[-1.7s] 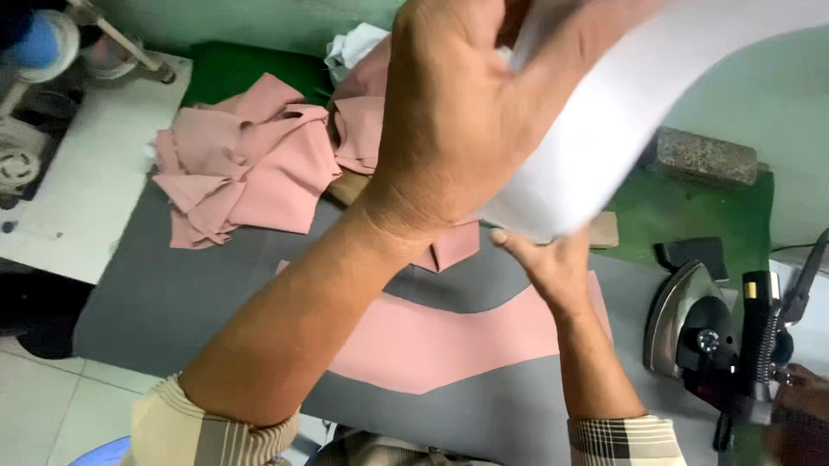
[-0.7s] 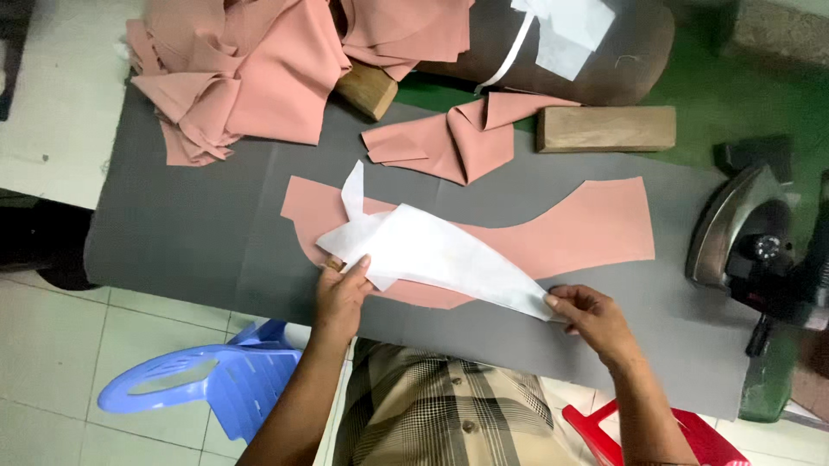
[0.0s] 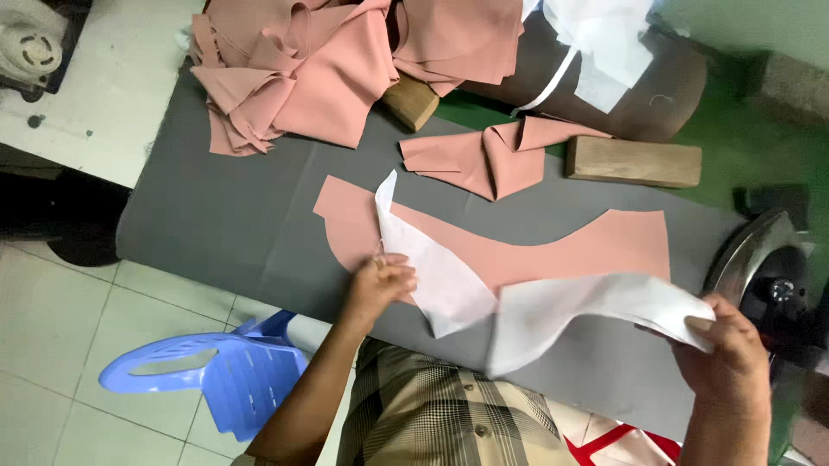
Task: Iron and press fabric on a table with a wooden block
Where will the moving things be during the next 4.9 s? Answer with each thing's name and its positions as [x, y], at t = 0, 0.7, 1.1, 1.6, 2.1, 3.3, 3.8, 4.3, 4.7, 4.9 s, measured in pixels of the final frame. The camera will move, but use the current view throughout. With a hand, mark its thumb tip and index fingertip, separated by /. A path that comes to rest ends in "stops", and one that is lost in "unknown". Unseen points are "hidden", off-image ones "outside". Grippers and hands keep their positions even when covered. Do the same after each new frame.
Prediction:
white interfacing piece with pointed ends: [518, 311] [481, 294] [452, 276] [440, 278] [428, 279] outside hidden hidden hidden hidden
wide white interfacing piece: hidden hidden hidden hidden hidden hidden outside [555, 211] [532, 238] [497, 275]
left hand: [410, 277]/[404, 261] [434, 251]/[452, 257] [410, 239]/[417, 215] [376, 220]/[371, 218] [333, 184]/[340, 180] [479, 196]/[486, 187] [495, 194]/[496, 189] [474, 308]/[477, 296] [449, 338]/[462, 306] [394, 340]/[416, 300]
right hand: [688, 326]/[686, 311] [548, 314]/[560, 307] [522, 272]/[517, 272] [508, 278]/[503, 272] [494, 287]/[491, 277] [559, 21]/outside [766, 56]/[778, 61] [574, 269]/[564, 293] [573, 246]/[509, 252] [607, 209]/[559, 194]

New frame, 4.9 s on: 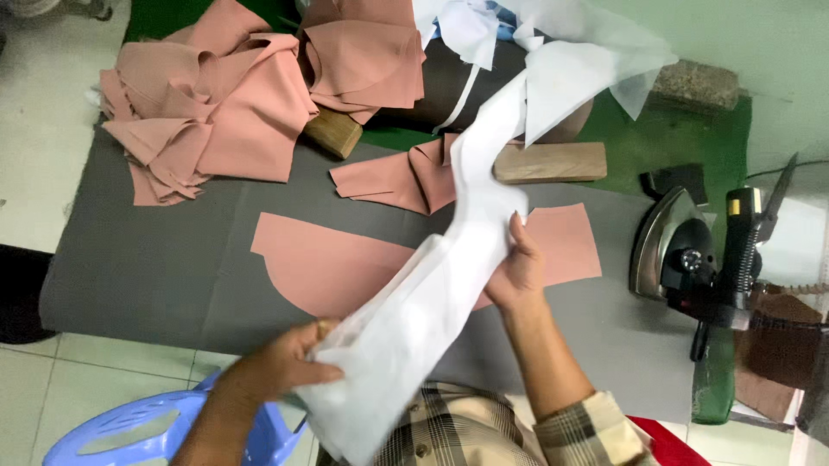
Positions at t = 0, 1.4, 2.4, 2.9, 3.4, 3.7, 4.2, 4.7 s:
curved white interfacing strip with notched end: hidden [352, 252] [352, 252] [352, 252] [342, 249] [340, 274] [328, 327] [381, 326]
wide white interfacing piece: [434, 291] [498, 351] [503, 359] [484, 25] hidden hidden hidden hidden
long narrow white interfacing strip: hidden [420, 325] [420, 325] [420, 325] [420, 324] [550, 311] hidden hidden
left hand: [340, 374]/[361, 329] [387, 357]/[388, 328] [337, 390]/[325, 383] [320, 58]/[253, 17] [417, 278]/[394, 263] [306, 245]/[287, 228] [332, 351]/[317, 330] [403, 362]/[395, 333]
right hand: [523, 214]/[481, 205] [614, 349]/[614, 346] [677, 304]/[674, 303] [633, 26]/[608, 37] [485, 334]/[481, 282] [587, 283]/[577, 272] [495, 88]/[508, 88] [456, 294]/[410, 319]

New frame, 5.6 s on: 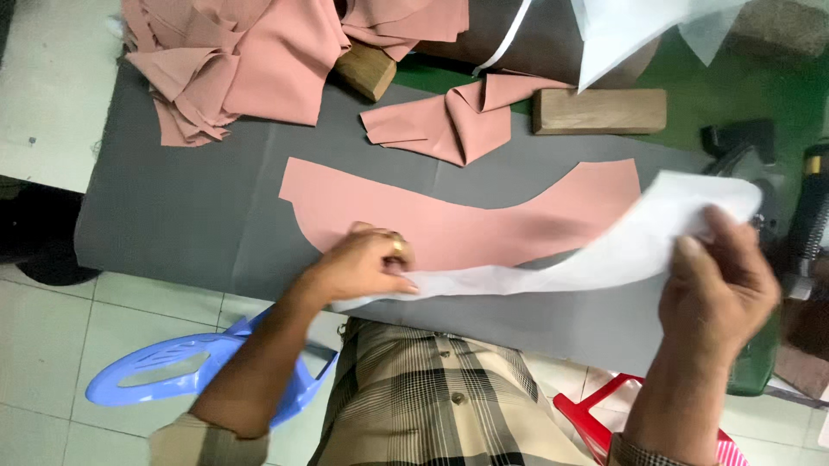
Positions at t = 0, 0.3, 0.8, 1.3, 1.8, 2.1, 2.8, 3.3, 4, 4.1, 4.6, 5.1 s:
curved white interfacing strip with notched end: [551, 274] [466, 257] [474, 256] [547, 224] [449, 255] [437, 254] [432, 257] [447, 255] [451, 251] [447, 249] stops
left hand: [415, 292]/[409, 273] [334, 242]/[337, 234] [356, 288]/[349, 278] [421, 253]/[452, 259] [332, 246]/[327, 223] [341, 212]/[345, 199] [425, 324]/[423, 268] [426, 327]/[429, 271] [459, 332]/[464, 274] [457, 331]/[462, 275] [457, 325]/[459, 270] [462, 332]/[459, 273]
right hand: [678, 242]/[712, 212] [568, 242]/[576, 232] [537, 251]/[577, 227] [578, 195]/[586, 172] [535, 239]/[548, 243] [516, 247]/[526, 259] [516, 249]/[526, 257] [615, 206]/[624, 221] [620, 225]/[633, 223] [629, 225]/[666, 218] [542, 251]/[588, 229] [543, 251]/[593, 228]

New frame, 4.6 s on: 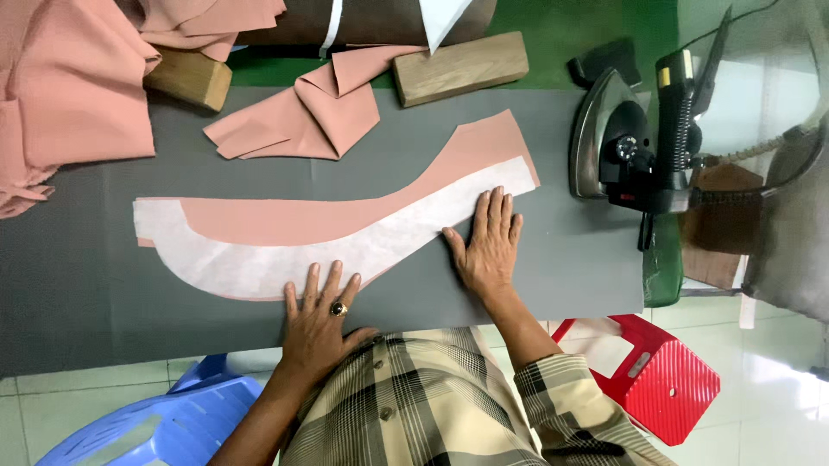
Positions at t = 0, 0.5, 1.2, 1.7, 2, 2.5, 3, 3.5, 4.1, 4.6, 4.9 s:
left hand: [377, 330]/[360, 275] [387, 333]/[365, 276] [348, 329]/[313, 276] [304, 314]/[255, 269] [288, 307]/[237, 263] [284, 288]/[228, 247] [248, 272]/[190, 229] [260, 280]/[201, 236] [272, 288]/[216, 243] [224, 276]/[176, 230] [235, 266]/[200, 232]
right hand: [445, 229]/[485, 195] [446, 230]/[489, 193] [366, 323]/[355, 272] [371, 324]/[355, 279] [371, 320]/[355, 279] [372, 284]/[386, 230] [331, 339]/[310, 286] [326, 340]/[310, 285] [330, 346]/[313, 290] [329, 313]/[320, 262] [336, 315]/[333, 262]

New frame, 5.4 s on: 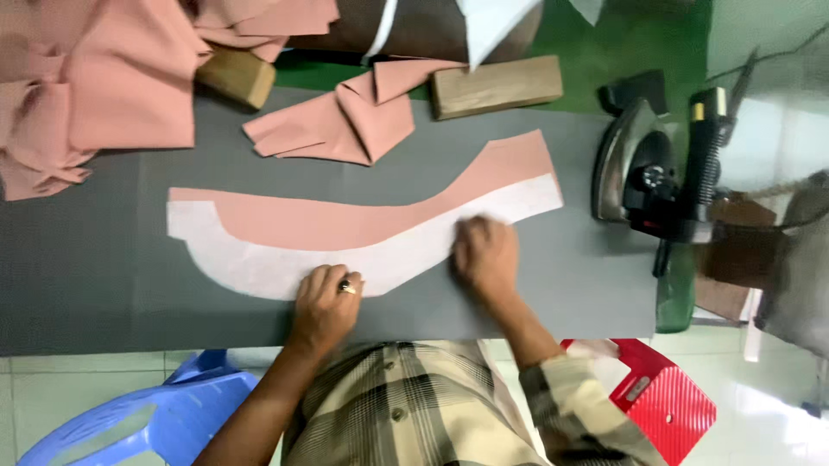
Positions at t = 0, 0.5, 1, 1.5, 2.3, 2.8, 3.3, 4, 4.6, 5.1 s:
left hand: [365, 284]/[357, 280] [400, 271]/[397, 274] [403, 266]/[397, 265] [385, 274]/[380, 270] [315, 286]/[319, 279] [320, 291]/[318, 295] [280, 281]/[235, 243] [363, 269]/[360, 262] [402, 265]/[406, 262] [416, 259]/[420, 251]
right hand: [454, 246]/[455, 233] [493, 217]/[496, 211] [478, 226]/[481, 220] [511, 213]/[517, 211] [436, 245]/[437, 240] [381, 293]/[378, 285] [365, 270]/[387, 220] [431, 243]/[447, 213] [534, 195]/[540, 190] [452, 246]/[458, 209]

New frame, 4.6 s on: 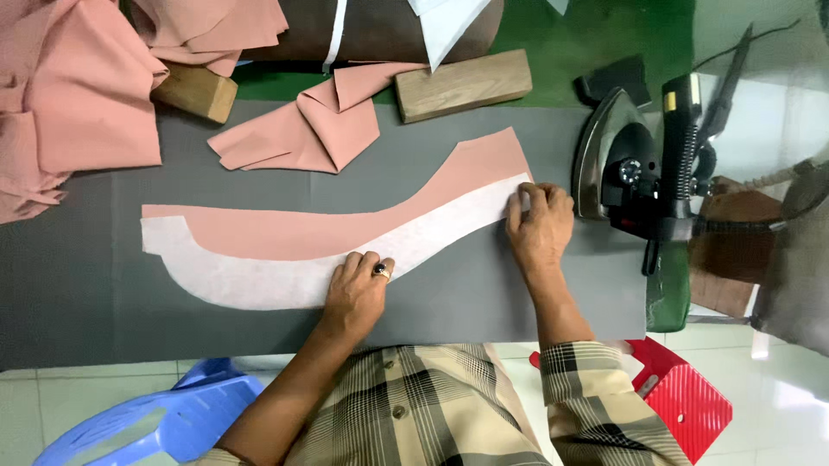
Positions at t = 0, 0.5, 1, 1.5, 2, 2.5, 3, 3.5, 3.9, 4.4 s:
black and steel steam iron: [635, 166] [635, 166] [635, 166] [619, 192] [453, 245] [491, 238] [555, 211] [519, 204] [486, 217] [466, 228]
left hand: [383, 272]/[388, 269] [396, 266]/[401, 258] [404, 263]/[411, 248] [401, 267]/[411, 244] [371, 271]/[371, 270] [375, 274]/[375, 262] [374, 273]/[373, 261] [353, 283]/[356, 273] [346, 300]/[303, 265] [338, 303]/[294, 268]
right hand: [518, 195]/[524, 190] [433, 252]/[438, 214] [533, 198]/[571, 156] [655, 127]/[638, 185] [421, 269]/[447, 254] [464, 229]/[493, 221] [529, 178]/[556, 196] [501, 239]/[517, 206] [460, 269]/[473, 225] [429, 283]/[442, 246]

